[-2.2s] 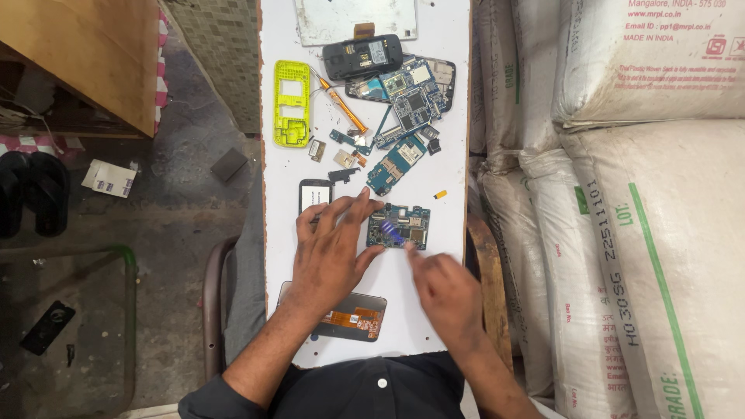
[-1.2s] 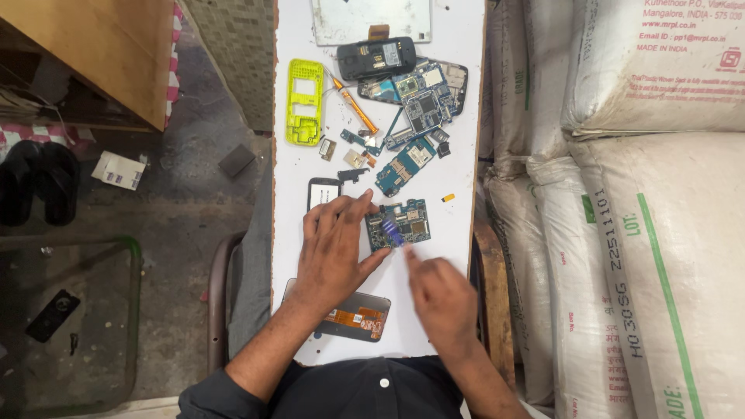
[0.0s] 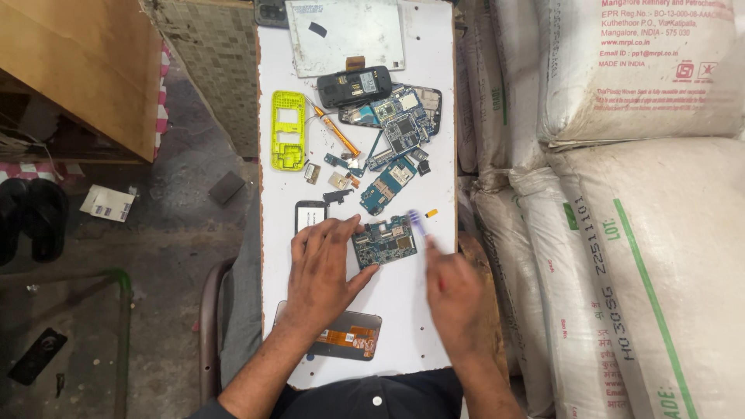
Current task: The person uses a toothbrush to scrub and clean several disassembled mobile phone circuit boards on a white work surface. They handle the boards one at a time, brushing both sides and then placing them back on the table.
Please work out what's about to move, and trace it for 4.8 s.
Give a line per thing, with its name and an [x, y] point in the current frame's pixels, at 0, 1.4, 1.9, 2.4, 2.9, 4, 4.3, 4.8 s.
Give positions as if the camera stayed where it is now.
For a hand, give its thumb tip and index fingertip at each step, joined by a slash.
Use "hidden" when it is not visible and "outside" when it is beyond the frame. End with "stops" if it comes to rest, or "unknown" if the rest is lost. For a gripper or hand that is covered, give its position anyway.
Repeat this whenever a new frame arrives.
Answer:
blue and pink toothbrush: [431, 250] [425, 273] [432, 271] [446, 264] [422, 274] [412, 261] [420, 278] [439, 273]
right hand: [426, 261]/[423, 252] [417, 282]/[417, 278] [424, 289]/[425, 271] [440, 277]/[440, 267] [419, 282]/[420, 284] [408, 271]/[403, 258] [420, 286]/[418, 284] [434, 279]/[440, 289]

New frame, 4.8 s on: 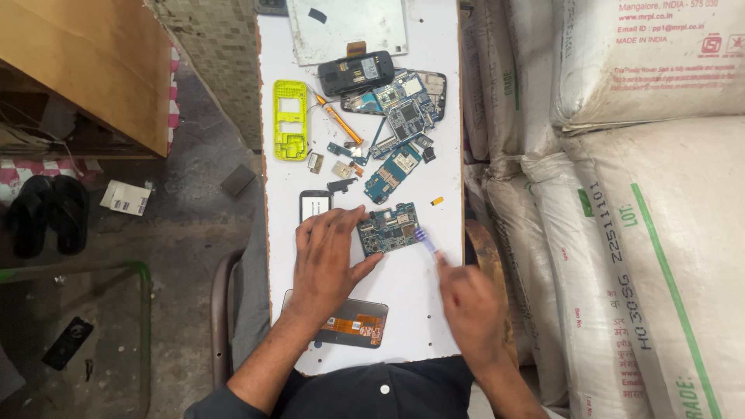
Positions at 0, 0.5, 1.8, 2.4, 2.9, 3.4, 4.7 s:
blue and pink toothbrush: [443, 263] [436, 240] [404, 265] [416, 278] [422, 277] [415, 267] [419, 237]
left hand: [379, 259]/[361, 209] [376, 257]/[369, 214] [379, 261]/[374, 224] [380, 261]/[373, 226] [378, 258]/[372, 225] [378, 259]/[372, 224] [378, 259]/[363, 209]
right hand: [438, 269]/[445, 280] [431, 253]/[430, 232] [404, 278]/[396, 258] [421, 289]/[412, 273] [426, 285]/[420, 274] [413, 274]/[412, 275] [414, 252]/[412, 235]

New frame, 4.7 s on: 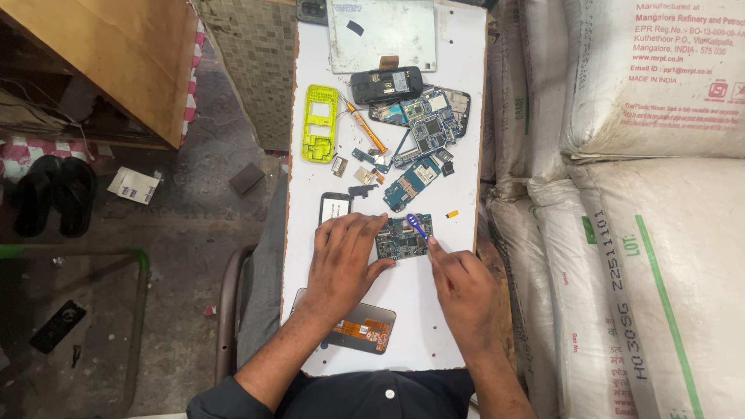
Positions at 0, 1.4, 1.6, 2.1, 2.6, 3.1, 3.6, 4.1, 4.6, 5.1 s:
blue and pink toothbrush: [435, 248] [415, 262] [418, 256] [420, 262] [426, 258] [419, 267] [439, 265] [435, 264] [433, 262] [421, 267]
right hand: [429, 262]/[428, 246] [413, 270]/[408, 260] [414, 267]/[412, 257] [416, 272]/[413, 257] [421, 271]/[420, 250] [418, 276]/[415, 261] [437, 271]/[439, 264] [438, 266]/[439, 263] [430, 273]/[430, 266] [418, 278]/[414, 261]

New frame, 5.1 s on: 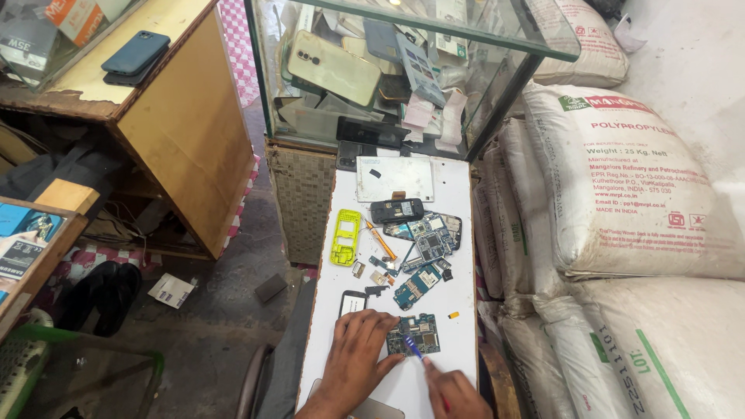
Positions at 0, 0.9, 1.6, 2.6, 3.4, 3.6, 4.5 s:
blue and pink toothbrush: [432, 370] [453, 373] [448, 359] [462, 380] [416, 367] [420, 369] [422, 366]
right hand: [429, 382]/[425, 364] [452, 383]/[450, 371] [444, 363]/[446, 356] [461, 392]/[458, 371] [414, 373]/[411, 357] [419, 371]/[418, 363] [417, 369]/[417, 359]

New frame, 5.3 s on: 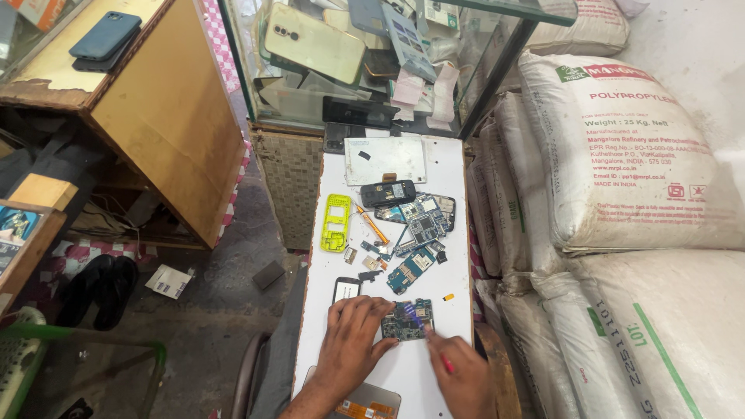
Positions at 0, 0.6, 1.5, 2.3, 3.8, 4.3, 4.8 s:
blue and pink toothbrush: [433, 340] [428, 343] [424, 351] [420, 357] [436, 359] stops
left hand: [395, 347]/[390, 306] [393, 346]/[393, 308] [390, 338]/[392, 314] [388, 338]/[390, 330] stops
right hand: [429, 348]/[428, 330] [423, 350]/[426, 329] [420, 363]/[421, 341] [422, 368]/[423, 352] [434, 366]/[433, 360] [436, 367]/[445, 354] [435, 365]/[443, 354]

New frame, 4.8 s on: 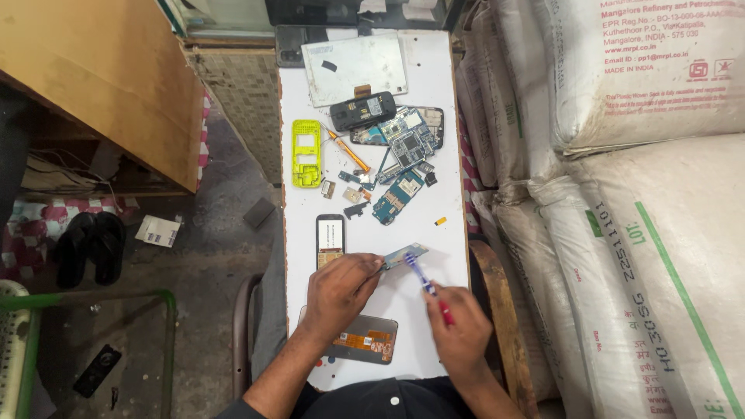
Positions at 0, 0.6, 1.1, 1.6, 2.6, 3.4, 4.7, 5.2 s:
blue and pink toothbrush: [432, 290] [415, 302] [427, 287] [405, 287] [417, 282] [409, 294] [409, 298] [442, 300]
dark green rectangular circuit board: [400, 257] [397, 259] [389, 255] [387, 252] [387, 261] [388, 259] [389, 263] [383, 252]
left hand: [379, 272]/[377, 267] [376, 275]/[375, 266] [376, 270]/[372, 255] [376, 271]/[363, 238] [391, 289]/[378, 238] [386, 284]/[380, 246] [386, 290]/[382, 255] [380, 283]/[374, 245]
right hand: [427, 295]/[434, 284] [411, 306]/[418, 295] [421, 291]/[427, 279] [401, 289]/[407, 278] [416, 290]/[420, 280] [410, 304]/[411, 289] [411, 307]/[411, 285] [444, 310]/[446, 290]

